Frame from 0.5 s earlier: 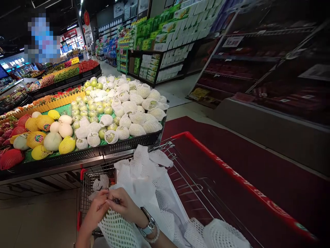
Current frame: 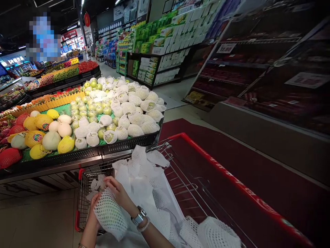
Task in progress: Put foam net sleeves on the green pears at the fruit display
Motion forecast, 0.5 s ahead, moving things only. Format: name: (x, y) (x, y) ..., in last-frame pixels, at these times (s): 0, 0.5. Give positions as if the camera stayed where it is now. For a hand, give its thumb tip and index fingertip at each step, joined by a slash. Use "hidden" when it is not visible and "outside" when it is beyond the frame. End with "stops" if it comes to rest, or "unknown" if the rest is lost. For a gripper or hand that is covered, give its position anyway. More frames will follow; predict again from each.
white foam net sleeve: (110, 214) (95, 193)
green pear: (107, 212) (100, 192)
right hand: (107, 180)/(106, 184) (106, 194)/(103, 186)

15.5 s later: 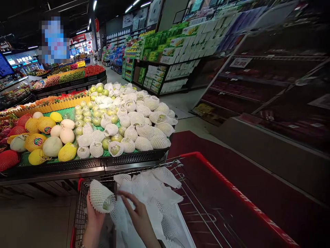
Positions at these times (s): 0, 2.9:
right hand: (118, 196)/(115, 190) (157, 201)/(159, 208)

